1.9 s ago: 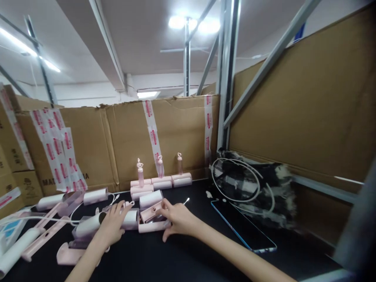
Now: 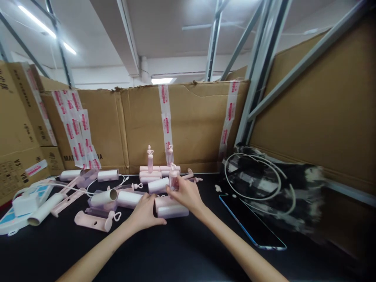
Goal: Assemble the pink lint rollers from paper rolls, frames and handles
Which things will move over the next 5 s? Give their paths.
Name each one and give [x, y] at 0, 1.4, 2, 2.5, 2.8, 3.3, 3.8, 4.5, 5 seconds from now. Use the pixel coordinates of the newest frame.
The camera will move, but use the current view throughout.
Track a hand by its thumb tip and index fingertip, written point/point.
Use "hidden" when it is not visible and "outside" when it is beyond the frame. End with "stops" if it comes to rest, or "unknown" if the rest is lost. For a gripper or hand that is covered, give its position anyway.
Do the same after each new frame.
pink roller frame: [170, 201] [157, 225] [157, 222] [165, 216] [186, 219] [221, 213] [211, 211] [200, 216] [198, 216]
white paper roll: [172, 211] [149, 232] [151, 229] [158, 217] [172, 224] [198, 216] [196, 223] [160, 206] [163, 193]
clear purple roller cover: [173, 215] [176, 201] stops
purple handle with heart loop: [174, 180] [191, 242] [178, 236] [192, 218] [213, 216] [246, 201] [231, 190] [233, 216] [228, 219]
clear-handled pry tool: hidden [214, 210] [193, 233] [189, 246] [212, 254] [228, 222] [226, 210] [205, 213] [198, 208]
left hand: [164, 222]/[159, 197] [168, 218]/[159, 208] [169, 223]/[161, 210] [171, 215]/[162, 210] [184, 205]/[170, 202] [200, 197]/[199, 191] [189, 198]/[189, 193] [160, 214]/[163, 203] [168, 198]/[166, 188]
right hand: [169, 186]/[173, 183] [209, 198]/[198, 201] [180, 228]/[179, 234] [185, 235]/[167, 219] [195, 224]/[179, 209] [218, 201]/[209, 184] [214, 188]/[203, 188] [202, 199]/[200, 198] [190, 196]/[182, 203]

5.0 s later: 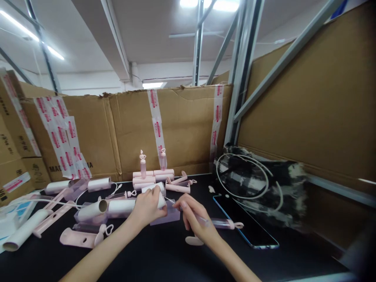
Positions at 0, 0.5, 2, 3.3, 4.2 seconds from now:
pink roller frame: [193, 237] [193, 237] [193, 237] [193, 237] [230, 192]
white paper roll: [156, 200] [154, 200] [155, 187] [157, 194] [197, 201]
clear purple roller cover: [167, 214] [167, 214] [167, 214] [167, 214] [199, 209]
purple handle with heart loop: [222, 224] [222, 224] [222, 224] [222, 224] [257, 207]
clear-handled pry tool: [191, 214] [191, 217] [200, 213] [171, 182] hidden
left hand: [162, 205]/[159, 194] [159, 204]/[157, 196] [150, 179]/[145, 176] [169, 195]/[152, 168] [194, 213]/[199, 194]
right hand: [182, 202]/[176, 210] [180, 206]/[174, 213] [189, 203]/[187, 202] [167, 176]/[165, 172] [253, 211]/[252, 207]

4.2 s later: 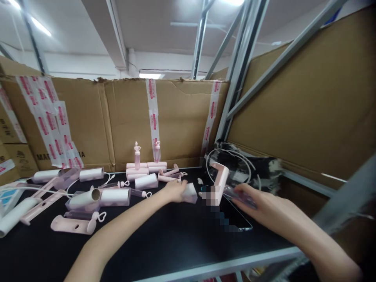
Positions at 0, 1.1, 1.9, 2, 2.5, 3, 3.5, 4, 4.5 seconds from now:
pink roller frame: [219, 183] [148, 189] [184, 203] [187, 205] [188, 200] [188, 194] stops
white paper roll: [188, 190] [185, 177] stops
clear purple roller cover: [189, 197] [187, 184] stops
purple handle with heart loop: [241, 196] [209, 200] [198, 193] [197, 193] [192, 190] stops
pink roller frame: [157, 164] [157, 164] [157, 164] [157, 164] [162, 199] [164, 180] [149, 223] [150, 230] [149, 228]
white paper roll: [157, 169] [157, 169] [157, 169] [157, 169] [162, 208] [155, 177] [138, 223] [141, 229] [141, 228]
clear purple roller cover: hidden hidden [156, 172] [156, 172] [162, 212] [155, 201] stops
purple handle with heart loop: [157, 152] [157, 152] [157, 152] [157, 150] [166, 179] [198, 189] [174, 235] [168, 237] [165, 230]
clear-handled pry tool: hidden hidden hidden hidden hidden hidden [214, 198] [176, 214] [171, 234]
left hand: [184, 201]/[189, 184] [151, 189]/[148, 182] [197, 199]/[200, 187] [200, 205]/[202, 187] [154, 212]/[145, 182] [146, 234]/[141, 181] [154, 217]/[147, 209] [158, 223]/[154, 212] [156, 217]/[152, 210]
right hand: [236, 199]/[236, 196] [208, 202]/[203, 194] [157, 157]/[159, 155] [156, 155]/[158, 152] [159, 185]/[165, 186] [180, 188]/[179, 178] [204, 187]/[205, 199] [183, 217]/[179, 222] [158, 234]/[159, 235]

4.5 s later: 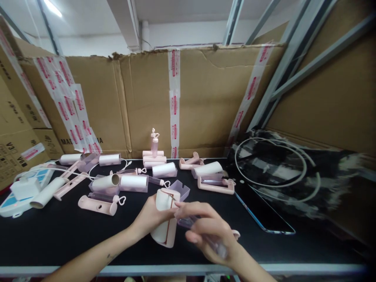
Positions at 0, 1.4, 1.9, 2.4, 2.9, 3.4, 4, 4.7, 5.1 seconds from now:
pink roller frame: [172, 219] [202, 194] [206, 206] stops
white paper roll: [162, 217] [180, 187] [174, 172] [172, 175] [173, 181] [162, 165] [176, 176] [170, 169] [174, 175]
purple handle with heart loop: [191, 225] [225, 204] [240, 213] stops
clear-handled pry tool: [209, 237] [213, 209] [247, 182] [201, 178] [195, 178] [195, 176] [181, 151] [185, 184] [208, 157]
left hand: [181, 210]/[175, 202] [187, 172]/[188, 177] [187, 179]/[177, 164] [177, 184]/[177, 169] [176, 188]/[177, 174] [173, 169]/[166, 156] [188, 174]/[181, 164] [176, 163]/[171, 159] [178, 169]/[173, 156]
right hand: [191, 234]/[191, 235] [202, 192]/[203, 203] [236, 167]/[229, 185] [191, 176]/[191, 175] [183, 180]/[183, 175] [187, 172]/[189, 173] [173, 152]/[177, 143] [180, 190]/[177, 169] [203, 160]/[199, 154]

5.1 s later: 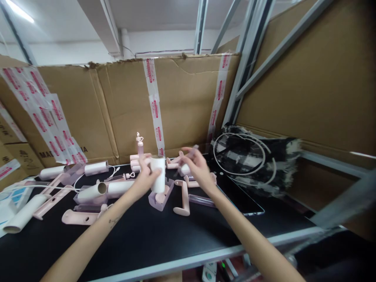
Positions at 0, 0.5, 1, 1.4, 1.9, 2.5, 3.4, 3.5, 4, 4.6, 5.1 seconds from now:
pink roller frame: [184, 197] [188, 197] [166, 197] [157, 206] [76, 211] [147, 215] [152, 175] [150, 181] [154, 187] [148, 172] [147, 171]
white paper roll: [158, 175] [164, 190] [164, 191] [163, 191] [163, 192] [162, 182] [172, 156] [173, 155] [179, 156] stops
clear purple roller cover: [161, 196] [162, 204] [161, 204] [161, 203] [161, 203] [158, 197] [165, 163] stops
purple handle with heart loop: [201, 201] [207, 200] [186, 198] [180, 206] [230, 185] [168, 209] hidden hidden hidden hidden hidden
pink roller frame: hidden [142, 161] [142, 161] [142, 161] [142, 161] [142, 161] [142, 161] [142, 161] [142, 161] [175, 190] [163, 196]
white paper roll: hidden [142, 167] [142, 167] [142, 167] [142, 167] [142, 167] [142, 167] [142, 167] [142, 167] [175, 200] [164, 205]
clear purple roller cover: hidden hidden hidden hidden hidden hidden [137, 171] [137, 171] [137, 171] [174, 208] [163, 209]
purple handle with heart loop: [140, 148] [140, 148] [140, 148] [140, 148] [140, 148] [140, 148] [140, 148] [140, 148] [136, 146] [172, 165] [182, 164]
clear-handled pry tool: [187, 155] [190, 178] [195, 210] [196, 220] [243, 198] hidden hidden hidden hidden hidden hidden
left hand: [161, 169]/[156, 158] [175, 185]/[167, 171] [176, 188]/[172, 194] [166, 195]/[165, 195] [99, 199]/[100, 202] [148, 217]/[155, 206] [156, 182]/[160, 173] [160, 187]/[166, 179] [162, 203]/[161, 192] [150, 189]/[147, 173] [158, 208]/[154, 190]
right hand: [183, 159]/[179, 153] [208, 202]/[205, 198] [188, 206]/[183, 196] [184, 213]/[177, 202] [225, 193]/[217, 183] [172, 207]/[166, 193] [173, 168]/[173, 160] [172, 167]/[171, 160] [133, 153]/[139, 150] [166, 176]/[168, 169] [174, 168]/[173, 166]

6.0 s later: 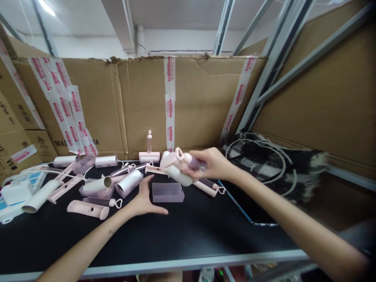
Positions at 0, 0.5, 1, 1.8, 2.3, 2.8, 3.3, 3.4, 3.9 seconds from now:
pink roller frame: [175, 164] [161, 206] [159, 202] [165, 205] [182, 200] [179, 173] [225, 190] stops
white paper roll: [176, 172] [151, 204] [151, 205] [148, 205] [157, 199] [143, 190] [152, 187] [153, 187] [153, 191]
purple handle with heart loop: [189, 160] [193, 186] [195, 187] [199, 188] stops
clear-handled pry tool: hidden hidden [213, 201] [184, 212] [194, 214] [202, 189] [201, 197] [199, 199] [200, 205]
left hand: [164, 205]/[153, 175] [163, 192]/[160, 184] [163, 195]/[156, 184] [163, 193]/[155, 186] [166, 182]/[160, 178] [157, 179]/[148, 174] [157, 190]/[156, 177] [158, 191]/[157, 178] [158, 193]/[156, 179]
right hand: [183, 170]/[189, 166] [186, 192]/[188, 189] [197, 184]/[182, 190] [173, 199]/[161, 193] [179, 193]/[169, 181] [194, 172]/[186, 164] [184, 186]/[178, 189] [179, 190]/[175, 192] [179, 194]/[175, 202]

